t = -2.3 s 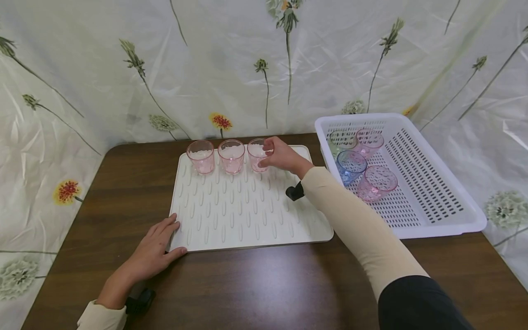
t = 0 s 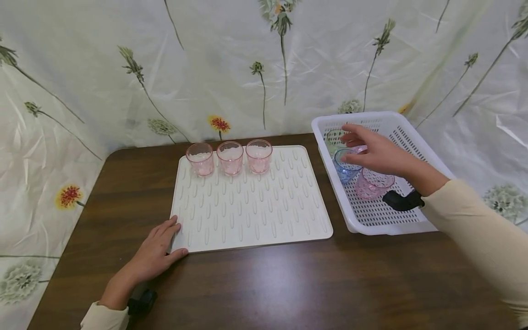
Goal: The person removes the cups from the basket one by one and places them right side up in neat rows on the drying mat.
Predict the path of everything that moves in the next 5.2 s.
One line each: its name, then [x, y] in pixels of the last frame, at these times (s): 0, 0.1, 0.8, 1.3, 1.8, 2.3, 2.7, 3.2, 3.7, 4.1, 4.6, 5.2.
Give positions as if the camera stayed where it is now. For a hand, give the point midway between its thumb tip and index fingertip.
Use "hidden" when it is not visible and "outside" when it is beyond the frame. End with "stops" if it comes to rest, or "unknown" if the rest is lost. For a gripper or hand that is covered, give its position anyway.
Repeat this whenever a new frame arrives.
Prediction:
pink translucent cup: [375, 183] [375, 183] [375, 183] [375, 183] [374, 181] [374, 183] [375, 183] [375, 182] [377, 180] [383, 175] [399, 151] [377, 129]
right hand: [348, 144] [352, 144] [378, 154] [382, 163] [380, 174] [377, 184] [377, 184] [377, 182] [378, 180] [384, 173] [404, 147] [381, 125]

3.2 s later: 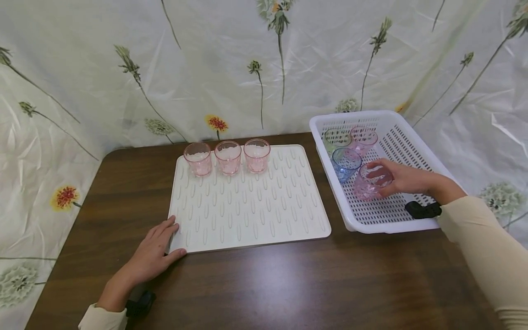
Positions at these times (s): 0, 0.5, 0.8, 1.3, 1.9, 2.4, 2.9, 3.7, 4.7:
pink translucent cup: [373, 181] [374, 179] [381, 174] [396, 150] [374, 127] [321, 128] [292, 136] [283, 151] [285, 152]
right hand: [375, 181] [376, 178] [382, 171] [401, 146] [378, 124] [328, 125] [301, 134] [293, 148] [295, 139]

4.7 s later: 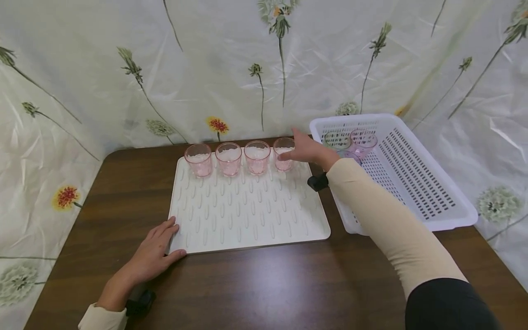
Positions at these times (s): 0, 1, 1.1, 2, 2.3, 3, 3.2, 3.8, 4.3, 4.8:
right hand: [295, 141] [367, 145] [367, 148] [364, 165] [358, 166] [347, 167] stops

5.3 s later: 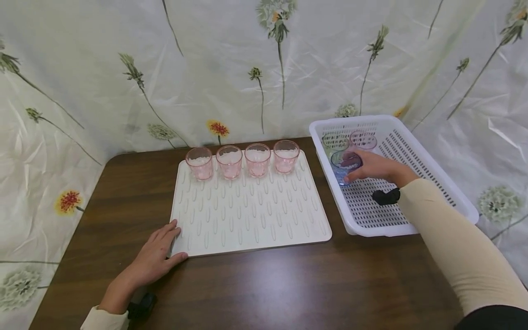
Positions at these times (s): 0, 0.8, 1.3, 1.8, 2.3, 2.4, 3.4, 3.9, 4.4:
blue translucent cup: [346, 167] [363, 147] [357, 136] [331, 140] [289, 156] [282, 160] [214, 186] [205, 192] [203, 194]
right hand: [350, 170] [365, 147] [359, 134] [334, 141] [296, 158] [290, 162] [226, 184] [219, 190] [218, 192]

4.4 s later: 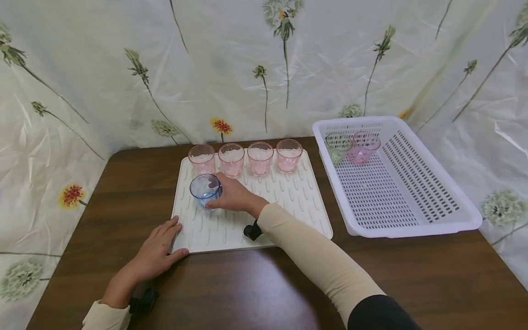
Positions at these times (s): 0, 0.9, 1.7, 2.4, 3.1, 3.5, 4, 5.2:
right hand: [220, 190] [230, 193] [245, 185] [293, 158] [369, 138] [381, 141] [372, 146] [371, 144]

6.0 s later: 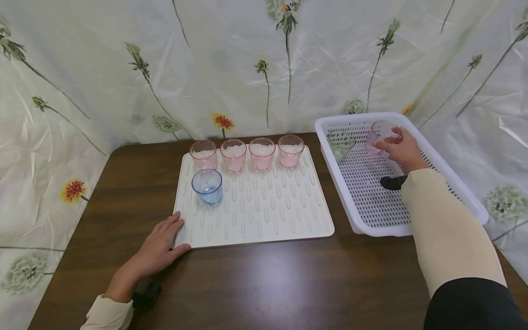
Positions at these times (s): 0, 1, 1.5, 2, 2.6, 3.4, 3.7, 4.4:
pink translucent cup: [380, 138] [371, 115] [335, 101] [293, 112] [255, 154] [247, 171] [247, 174] [243, 182]
right hand: [389, 135] [379, 109] [343, 98] [301, 113] [264, 154] [258, 171] [259, 173] [256, 181]

